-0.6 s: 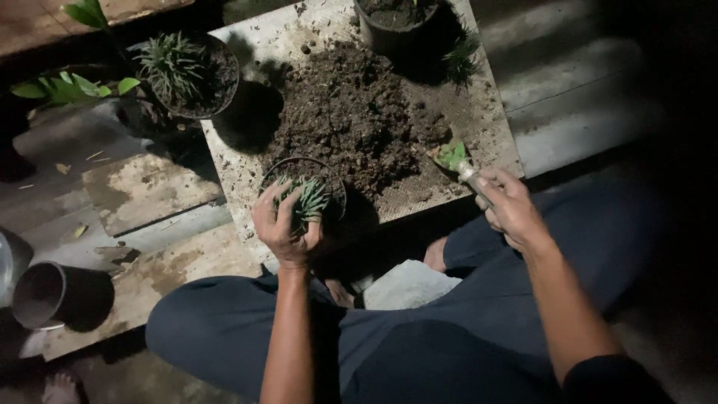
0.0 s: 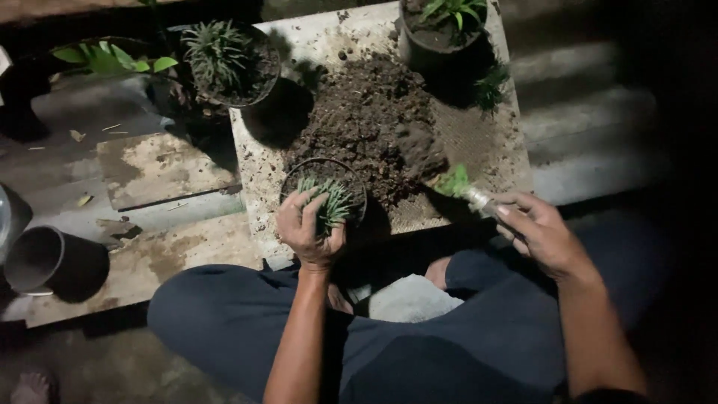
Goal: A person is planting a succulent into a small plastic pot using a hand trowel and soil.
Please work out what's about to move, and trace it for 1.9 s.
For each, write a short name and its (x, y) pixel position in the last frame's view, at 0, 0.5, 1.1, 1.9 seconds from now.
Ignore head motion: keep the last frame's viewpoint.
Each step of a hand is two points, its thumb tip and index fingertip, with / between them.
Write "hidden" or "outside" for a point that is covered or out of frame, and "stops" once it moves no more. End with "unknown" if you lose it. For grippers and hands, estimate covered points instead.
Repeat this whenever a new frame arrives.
green and yellow hand trowel: (454, 184) (398, 178) (368, 198) (376, 176)
right hand: (496, 205)/(490, 201) (447, 201)/(435, 192) (398, 252)/(386, 226) (431, 195)/(421, 182)

